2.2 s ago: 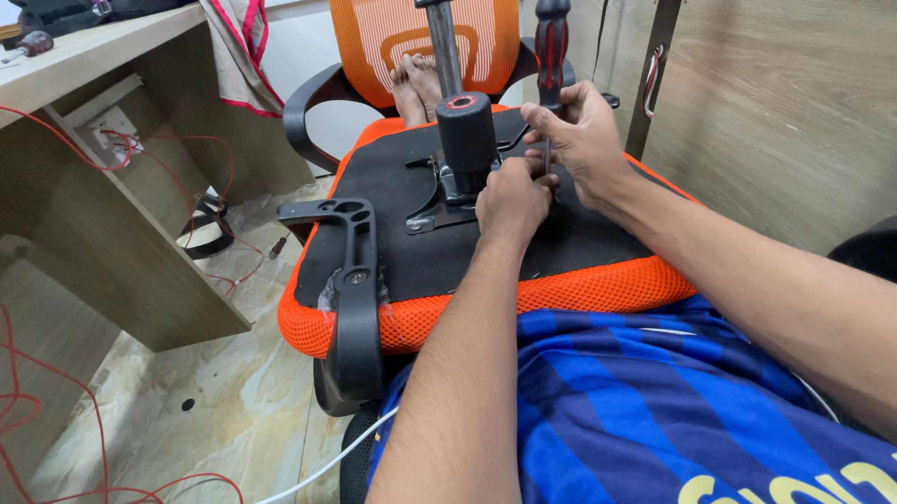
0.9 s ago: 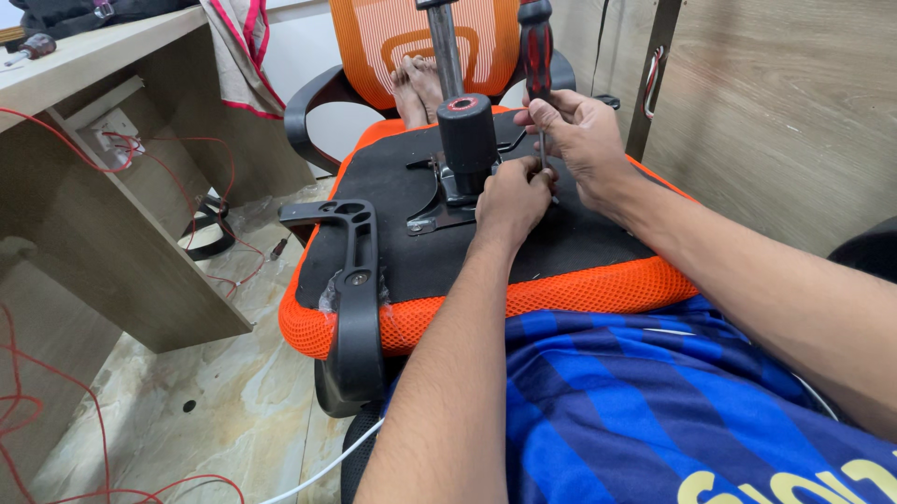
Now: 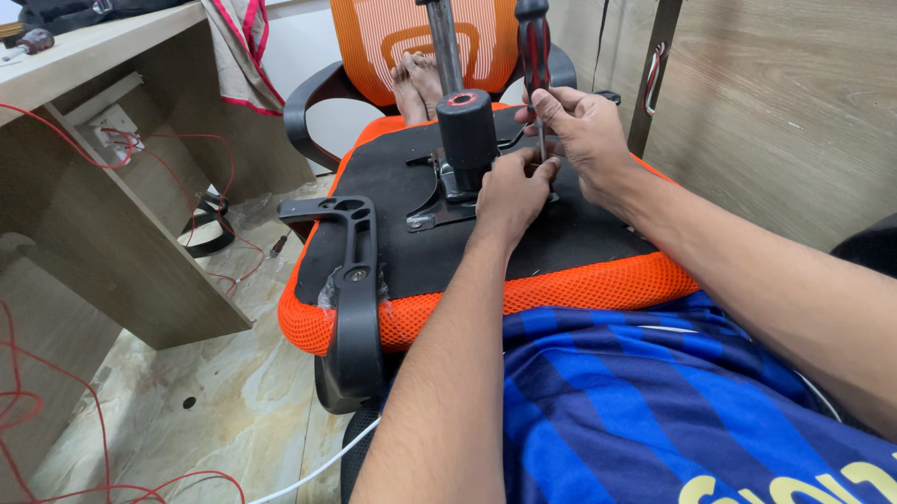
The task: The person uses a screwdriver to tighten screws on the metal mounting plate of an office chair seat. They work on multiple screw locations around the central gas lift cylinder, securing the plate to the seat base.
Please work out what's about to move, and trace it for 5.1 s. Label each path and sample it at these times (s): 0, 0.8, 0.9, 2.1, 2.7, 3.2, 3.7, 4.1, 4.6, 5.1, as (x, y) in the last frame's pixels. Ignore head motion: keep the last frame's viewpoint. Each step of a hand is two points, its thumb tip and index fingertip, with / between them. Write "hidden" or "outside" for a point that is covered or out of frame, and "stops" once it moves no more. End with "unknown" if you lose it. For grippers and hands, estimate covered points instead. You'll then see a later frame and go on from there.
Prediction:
red and black screwdriver: (538, 84) (533, 83) (536, 81) (525, 86) (529, 86) (526, 85) (563, 68) (573, 80) (559, 74) (561, 76)
left hand: (550, 164)/(550, 169) (541, 166)/(551, 169) (543, 167)/(552, 169) (540, 166)/(549, 172) (553, 176)/(545, 171) (551, 175)/(544, 165) (539, 175)/(546, 171) (460, 159)/(476, 156) (524, 212)/(524, 206) (519, 202)/(526, 205)
right hand: (538, 92)/(523, 101) (540, 91)/(521, 105) (548, 87)/(520, 96) (531, 98)/(512, 109) (528, 102)/(520, 116) (524, 105)/(515, 114) (562, 76)/(547, 88) (565, 80)/(554, 89) (558, 87)/(548, 93) (559, 86)/(550, 89)

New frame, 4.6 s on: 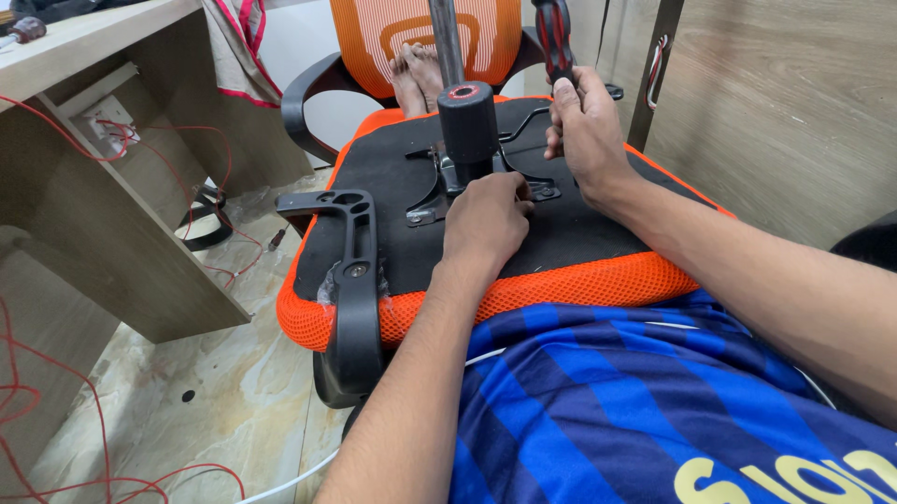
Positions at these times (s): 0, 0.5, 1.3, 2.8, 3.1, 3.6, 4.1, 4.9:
red and black screwdriver: (561, 67) (563, 69) (548, 93) (524, 168) (510, 171) (517, 160) (535, 88) (540, 116)
orange and black chair seat with mounting plate: (475, 213) (475, 213) (475, 213) (486, 207) (480, 206) (482, 211) (488, 208) (492, 203)
left hand: (525, 207)/(525, 200) (520, 196)/(527, 199) (408, 185)/(402, 182) (331, 240)/(344, 254) (327, 245)/(342, 259) (315, 215)/(309, 216) (441, 188)/(421, 174) (427, 195)/(433, 172)
right hand: (560, 80)/(550, 86) (561, 79)/(552, 82) (516, 107)/(533, 115) (510, 191)/(503, 180) (501, 191)/(495, 181) (512, 173)/(503, 154) (512, 92)/(510, 91) (518, 132)/(509, 119)

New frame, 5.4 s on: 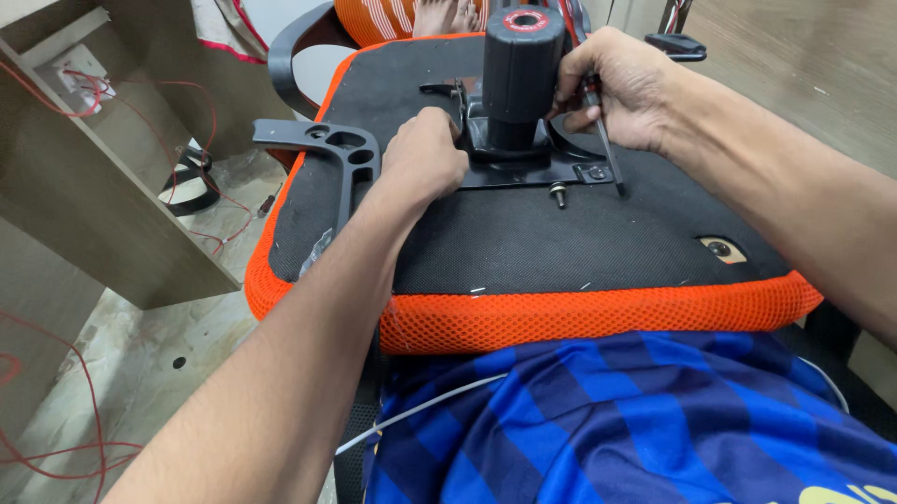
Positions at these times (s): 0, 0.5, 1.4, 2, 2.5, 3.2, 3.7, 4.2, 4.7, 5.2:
red and black screwdriver: (586, 77) (590, 81) (588, 74) (589, 79) (593, 90) (586, 98) (586, 99) (588, 99) (614, 83) (605, 86)
orange and black chair seat with mounting plate: (519, 185) (523, 183) (526, 187) (530, 189) (536, 194) (527, 205) (532, 214) (536, 204) (525, 195) (519, 186)
left hand: (449, 159)/(452, 142) (447, 158)/(453, 135) (444, 166)/(450, 144) (471, 125)/(462, 101) (541, 197)/(537, 185) (604, 170)/(589, 160) (609, 221)/(587, 202) (548, 178)/(535, 179) (464, 175)/(444, 182) (418, 145)/(398, 149)
right hand: (560, 89)/(559, 83) (562, 91)/(556, 76) (560, 96)/(555, 80) (556, 93)/(560, 81) (564, 102)/(571, 99) (558, 101)/(562, 101) (556, 104)/(562, 103) (554, 99)/(568, 98) (583, 90)/(552, 60) (583, 95)/(558, 75)

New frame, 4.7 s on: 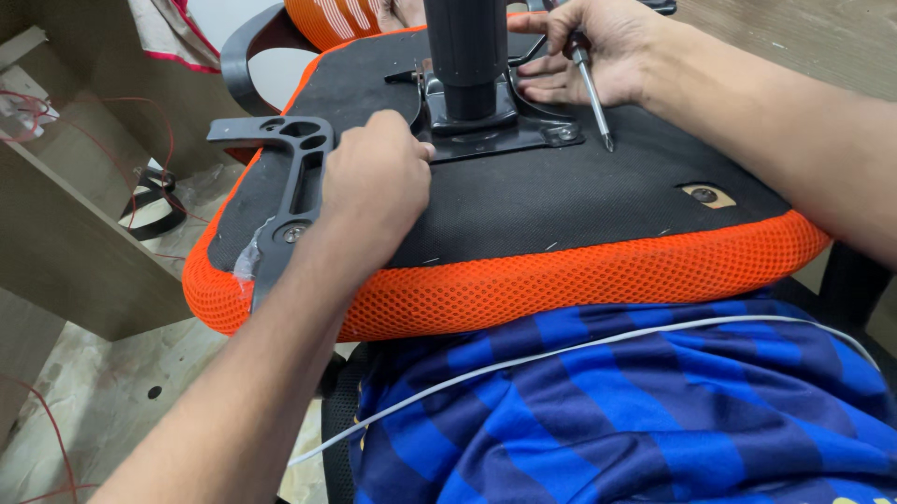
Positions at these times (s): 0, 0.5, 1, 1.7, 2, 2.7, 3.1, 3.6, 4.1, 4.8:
red and black screwdriver: (576, 45) (569, 54) (570, 36) (562, 30) (559, 35) (549, 25) (543, 2) outside outside outside
dark metal screw: hidden hidden (283, 119) hidden hidden hidden hidden hidden hidden (557, 114)
left hand: (426, 150)/(407, 161) (375, 123)/(356, 131) (400, 141)/(379, 138) (415, 141)/(399, 149) (413, 145)/(399, 149) outside/(382, 13) (539, 70)/(529, 89) (541, 88)/(541, 95) (533, 74)/(532, 78) (536, 84)/(541, 91)
right hand: (545, 54)/(511, 28) (547, 65)/(521, 49) (574, 54)/(551, 18) (546, 59)/(552, 47) (537, 64)/(572, 58) (533, 41)/(541, 29) outside outside outside outside

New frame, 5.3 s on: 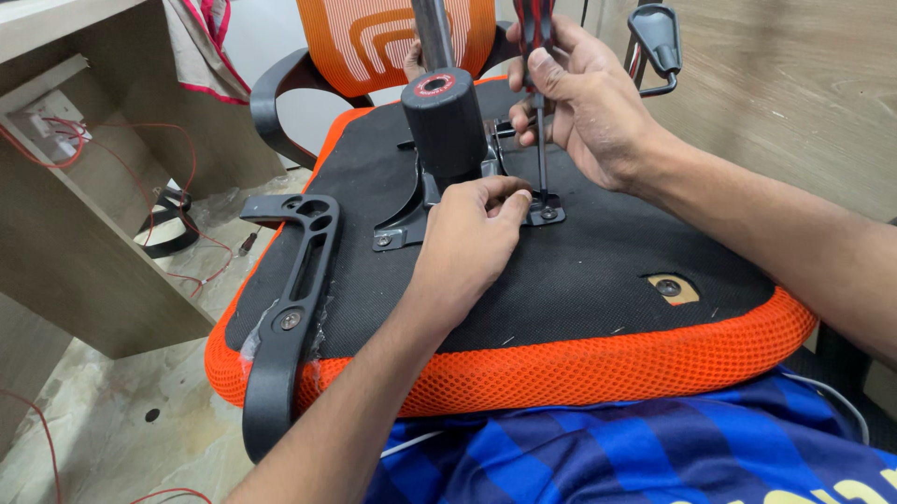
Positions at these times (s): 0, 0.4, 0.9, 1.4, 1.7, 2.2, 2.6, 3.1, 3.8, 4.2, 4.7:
red and black screwdriver: (537, 64) (539, 58) (537, 63) (554, 69) (541, 69) (536, 67) (543, 69) (551, 74) (537, 76) (561, 71) (545, 72)
left hand: (524, 193)/(525, 190) (526, 196)/(532, 194) (538, 194)/(540, 189) (550, 187)/(546, 182) (548, 187)/(545, 184) (549, 189)/(543, 185) (552, 195)/(543, 189) (545, 194)/(544, 186) (556, 195)/(552, 191) (545, 197)/(552, 197) (548, 192)/(552, 189)
right hand: (533, 53)/(510, 43) (533, 56)/(509, 39) (536, 67)/(513, 46) (541, 21)/(545, 88) (509, 32)/(534, 81) (517, 81)/(513, 65) (526, 52)/(517, 68) (554, 25)/(533, 62) (532, 25)/(525, 80) (536, 2)/(552, 42) (510, 15)/(543, 59)

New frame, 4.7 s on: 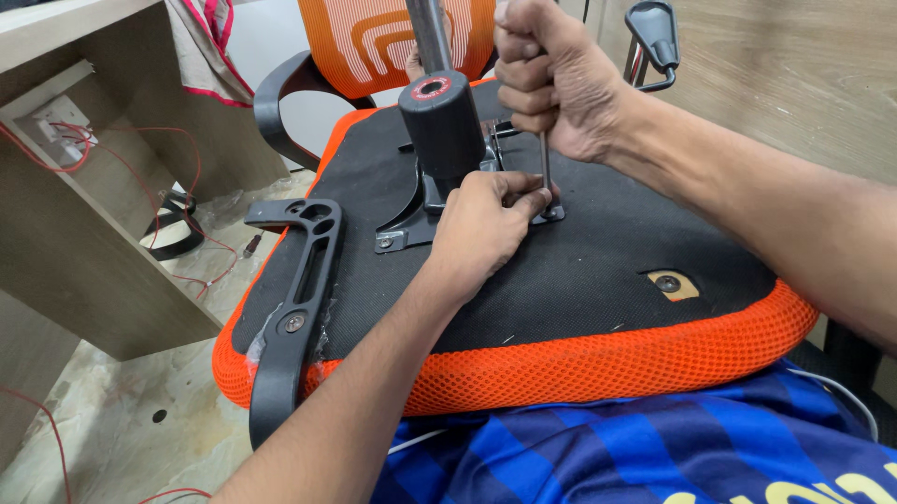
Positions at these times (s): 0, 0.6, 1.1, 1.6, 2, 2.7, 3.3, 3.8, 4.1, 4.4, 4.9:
red and black screwdriver: (540, 70) (529, 73) (519, 79) (520, 79) (522, 77) (522, 74) (539, 70) (528, 73) (518, 77) (512, 77) (523, 77)
left hand: (546, 190)/(550, 188) (545, 194)/(540, 188) (549, 197)/(540, 197) (553, 191)/(540, 191) (553, 191)/(545, 189) (555, 196)/(535, 203) (547, 192)/(542, 191) (551, 198)/(539, 200) (550, 190)/(539, 192) (550, 191)/(535, 203) (552, 195)/(533, 201)
right hand: (503, 13)/(538, 57) (526, 11)/(498, 49) (533, 37)/(502, 55) (522, 43)/(511, 48) (530, 44)/(515, 59) (517, 59)/(520, 66) (547, 52)/(543, 71) (532, 65)/(524, 72) (538, 48)/(512, 99) (520, 84)/(512, 86) (521, 83)/(515, 83)

